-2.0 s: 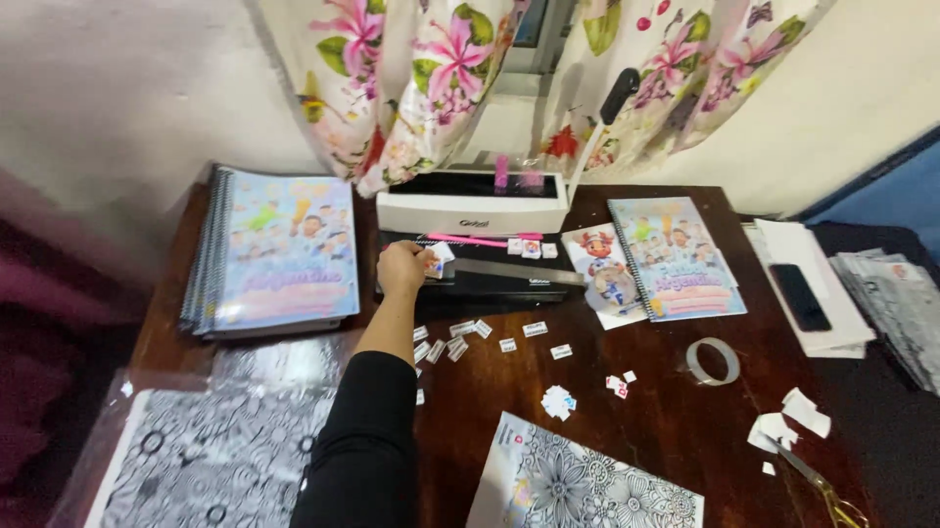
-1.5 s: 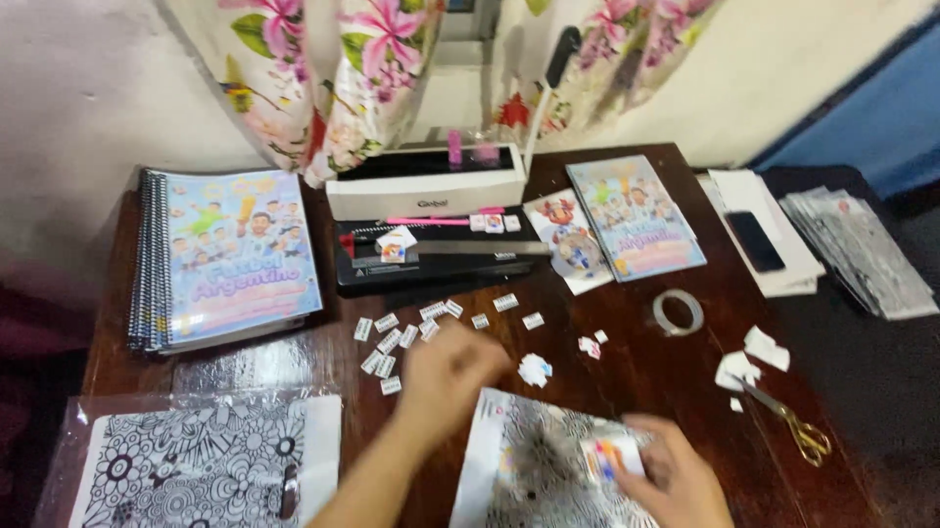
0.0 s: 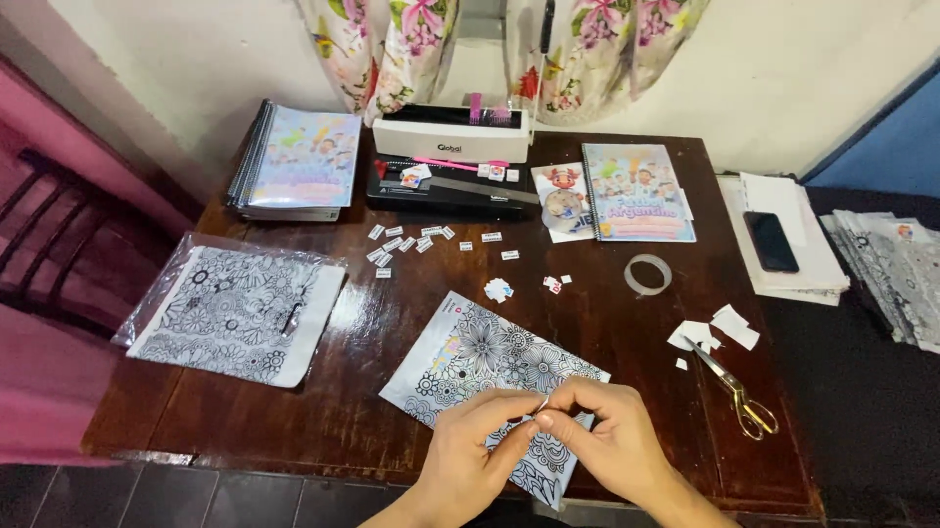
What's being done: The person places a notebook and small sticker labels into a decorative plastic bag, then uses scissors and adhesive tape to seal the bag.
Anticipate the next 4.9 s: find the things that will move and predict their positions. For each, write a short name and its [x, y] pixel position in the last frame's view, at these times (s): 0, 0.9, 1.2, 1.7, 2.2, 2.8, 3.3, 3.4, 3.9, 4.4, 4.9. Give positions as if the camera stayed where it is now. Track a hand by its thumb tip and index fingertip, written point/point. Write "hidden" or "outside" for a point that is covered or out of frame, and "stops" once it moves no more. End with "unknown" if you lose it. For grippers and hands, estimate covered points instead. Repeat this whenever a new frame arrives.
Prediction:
colorful square sticker: [540, 408] [530, 407] [533, 403] [527, 397] [496, 395] [496, 373] [502, 367] [503, 365] [502, 342] [453, 354] [460, 377]
white sticker backing paper: hidden hidden hidden hidden hidden hidden hidden hidden hidden [727, 331] [717, 308]
left hand: [532, 426]/[538, 401] [520, 422]/[528, 401] [523, 422]/[531, 402] [519, 418]/[528, 396] [492, 390]/[501, 382] [488, 379]/[487, 370] [493, 375]/[489, 366] [494, 372]/[492, 364] [486, 345]/[491, 338] [437, 344]/[443, 333] [450, 357]/[439, 274]
right hand: [541, 416]/[548, 415] [530, 414]/[538, 417] [532, 410]/[539, 418] [528, 403]/[533, 412] [503, 400]/[514, 391] [490, 407]/[510, 382] [495, 396]/[513, 378] [500, 387]/[514, 374] [525, 344]/[530, 344] [718, 340]/[720, 351] [470, 353]/[466, 357]

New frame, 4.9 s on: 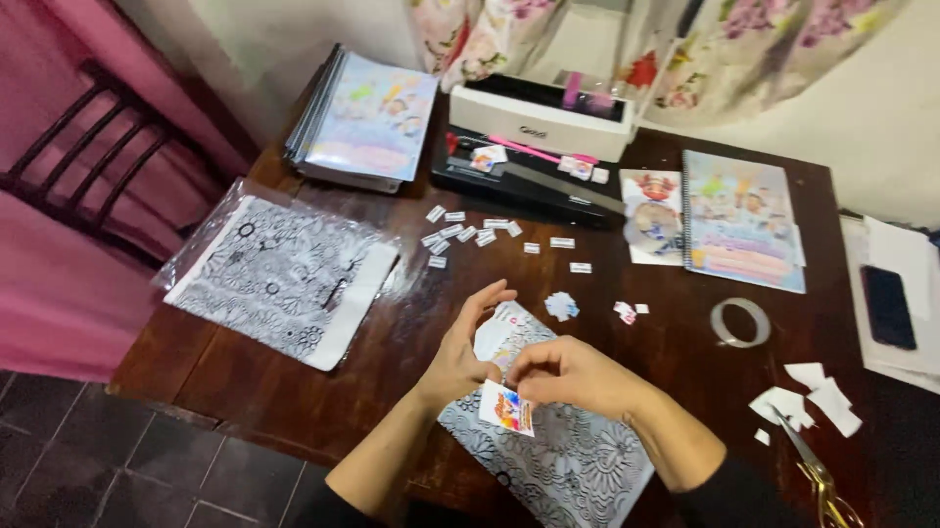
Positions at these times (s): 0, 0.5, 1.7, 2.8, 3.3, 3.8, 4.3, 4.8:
black-and-white floral bag with notebook inside: [551, 433] [551, 433] [532, 412] [532, 403] [534, 403] [534, 409] stops
colorful square sticker: [508, 408] [520, 339] [499, 369] [492, 358] [500, 357] [497, 366] stops
left hand: [499, 382]/[500, 286] [439, 367]/[437, 342] [482, 439]/[469, 388] [491, 416]/[469, 352] [474, 390]/[472, 351] [460, 379]/[457, 358] [470, 360]/[461, 348] [464, 355]/[454, 353]
right hand: [524, 385]/[518, 386] [500, 319]/[505, 319] [480, 347]/[491, 349] [481, 342]/[506, 338] [497, 321]/[498, 313] [490, 332]/[487, 326] [497, 339]/[490, 333] [481, 341]/[477, 339]

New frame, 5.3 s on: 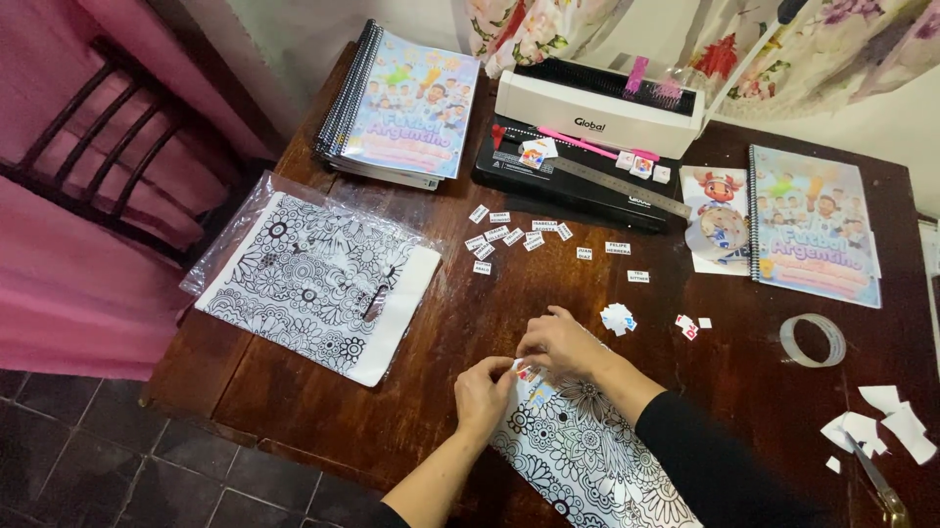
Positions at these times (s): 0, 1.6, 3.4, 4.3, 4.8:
black-and-white floral bag with notebook inside: [590, 447] [777, 469] outside hidden hidden
colorful square sticker: [526, 371] [685, 415] outside hidden hidden
left hand: [513, 372]/[509, 362] outside/[922, 493] [624, 441]/[611, 442] [481, 416]/[477, 411] [427, 392]/[423, 378]
right hand: [526, 365]/[524, 357] [771, 501]/[715, 450] outside [650, 431]/[658, 436] [547, 438]/[541, 424]

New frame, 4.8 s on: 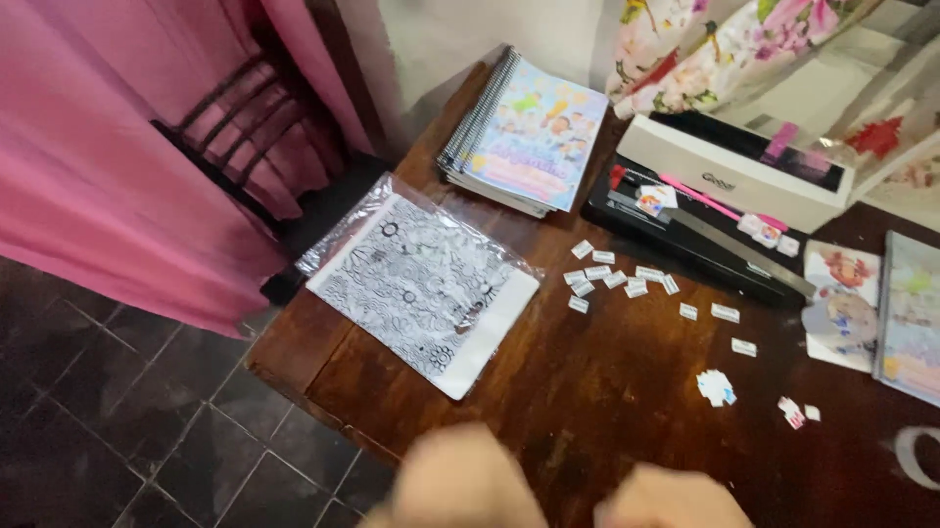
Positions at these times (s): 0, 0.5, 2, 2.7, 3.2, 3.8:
black-and-white floral plastic bag: [423, 293] [410, 291] [464, 424] [461, 433] [470, 428] [495, 415]
left hand: [497, 439]/[496, 423] [441, 398]/[439, 395] [542, 489]/[531, 484] [533, 484]/[521, 480] [513, 448]/[488, 446] [558, 521]/[547, 508]

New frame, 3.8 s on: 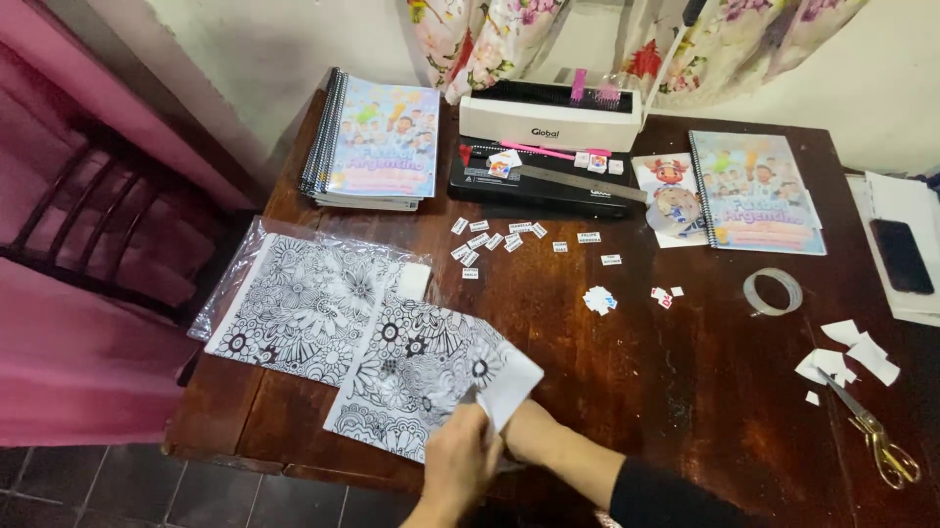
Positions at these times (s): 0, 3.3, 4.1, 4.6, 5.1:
black-and-white floral plastic bag: [426, 381] [424, 382] [435, 386] [434, 405] [435, 371]
spiral notebook with pastel cartoon cover: [755, 191] [834, 281] [618, 377] [626, 360] [622, 402]
left hand: [494, 435]/[479, 427] [482, 314]/[475, 323] [474, 310]/[475, 300] [475, 322]/[473, 323] [469, 322]/[488, 296]
right hand: [481, 426]/[480, 426] [863, 297]/[852, 262] [690, 417]/[677, 395] [700, 410]/[709, 376] [690, 417]/[686, 383]

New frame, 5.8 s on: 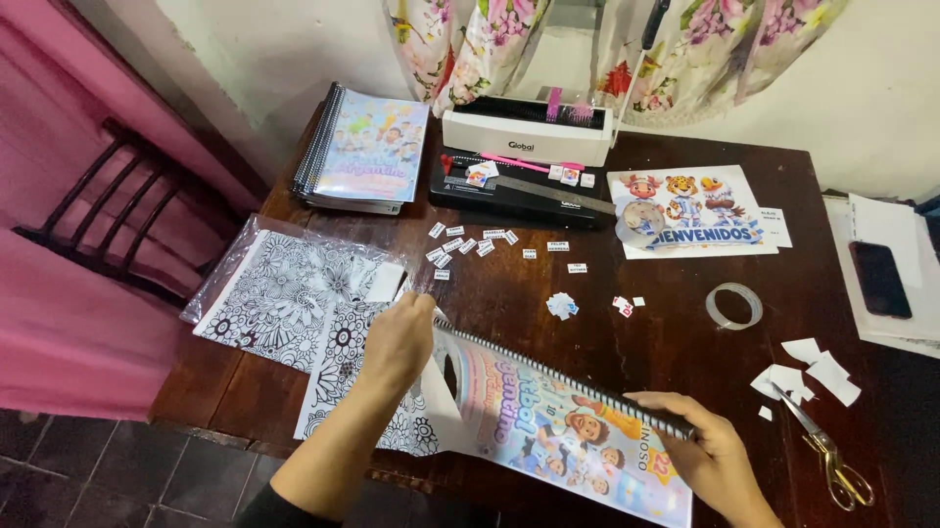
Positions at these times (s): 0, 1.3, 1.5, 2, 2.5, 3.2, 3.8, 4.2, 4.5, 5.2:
black-and-white floral plastic bag: [379, 378] [394, 365] [401, 389] [390, 394] [384, 393] [416, 337] [382, 372] [409, 354] [428, 329] [380, 367]
spiral notebook with pastel cartoon cover: [562, 422] [535, 429] [544, 432] [529, 447] [515, 441] [510, 408] [489, 427] [501, 416] [503, 391] [478, 420]
left hand: [421, 312]/[424, 315] [426, 447]/[444, 457] [465, 475]/[474, 500] [491, 407]/[469, 365] [480, 360]/[471, 351] [452, 415]/[442, 404] [467, 363]/[465, 346] [477, 376]/[478, 359] [432, 423]/[425, 412] [494, 367]/[484, 310]
right hand: [660, 433]/[641, 402] [590, 458]/[596, 430] [598, 458]/[604, 431] [591, 462]/[592, 441] [587, 458]/[587, 430] [559, 433]/[569, 405] [548, 442]/[553, 412] [544, 437]/[552, 406] [549, 429]/[554, 401] [536, 436]/[540, 405]

